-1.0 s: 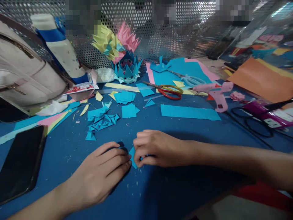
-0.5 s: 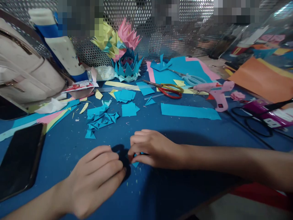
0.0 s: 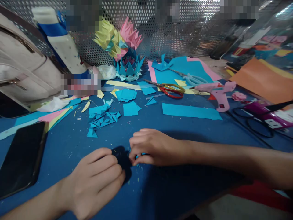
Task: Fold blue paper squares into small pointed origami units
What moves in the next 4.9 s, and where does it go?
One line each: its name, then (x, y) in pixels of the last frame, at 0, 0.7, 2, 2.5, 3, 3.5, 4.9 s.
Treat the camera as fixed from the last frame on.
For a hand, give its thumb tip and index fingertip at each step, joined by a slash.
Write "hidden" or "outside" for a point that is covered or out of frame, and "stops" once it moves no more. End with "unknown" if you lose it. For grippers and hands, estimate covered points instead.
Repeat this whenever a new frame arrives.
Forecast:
left hand: (121, 177)/(125, 176) (121, 181)/(129, 179) (126, 178)/(135, 169) (126, 169)/(136, 163) (122, 157)/(134, 150) (120, 157)/(137, 156) (128, 179)/(139, 167)
right hand: (134, 164)/(134, 163) (127, 154)/(127, 154) (139, 148)/(134, 146) (139, 144)/(137, 146) (140, 142)/(136, 147) (143, 141)/(140, 151) (141, 147)/(137, 144)

